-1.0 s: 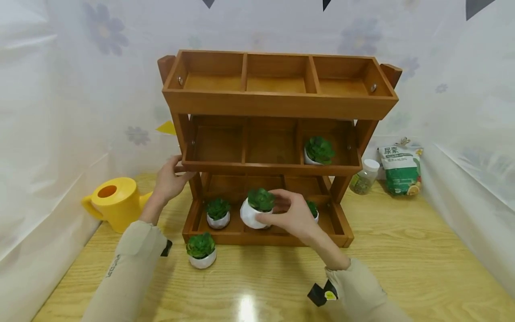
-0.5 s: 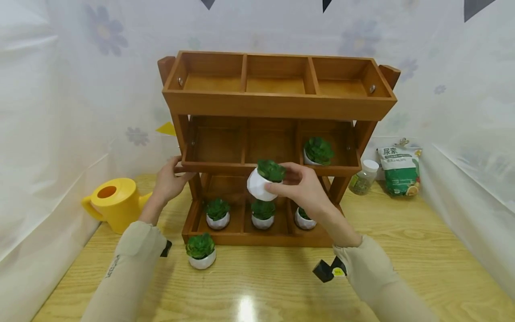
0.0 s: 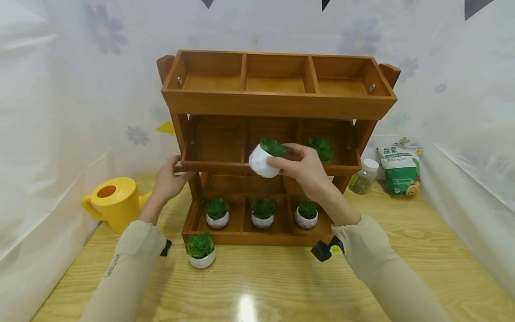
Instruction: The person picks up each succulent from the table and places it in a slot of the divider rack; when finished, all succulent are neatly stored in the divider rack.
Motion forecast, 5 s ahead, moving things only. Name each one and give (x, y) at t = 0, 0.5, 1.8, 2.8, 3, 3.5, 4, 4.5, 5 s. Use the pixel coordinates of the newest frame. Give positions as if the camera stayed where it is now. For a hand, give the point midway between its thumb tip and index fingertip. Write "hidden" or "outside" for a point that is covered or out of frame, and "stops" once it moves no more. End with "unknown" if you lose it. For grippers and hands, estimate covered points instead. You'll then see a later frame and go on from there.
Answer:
green succulent in white pot: (266, 158) (263, 147) stops
right hand: (274, 154) (272, 140) (266, 142) (265, 177) (250, 204) (220, 254) (203, 251) (198, 256) (205, 257)

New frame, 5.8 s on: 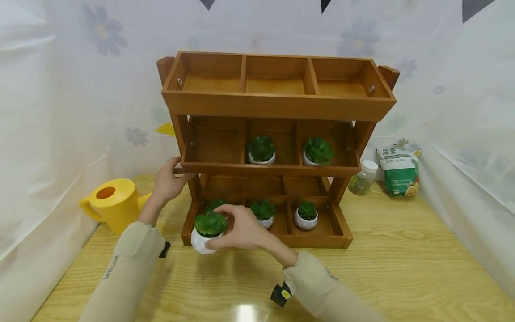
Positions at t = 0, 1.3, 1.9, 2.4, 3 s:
green succulent in white pot: (208, 232) (218, 155) (212, 141) (206, 134) (205, 137)
right hand: (210, 229) (220, 152) (214, 137) (206, 123) (207, 139)

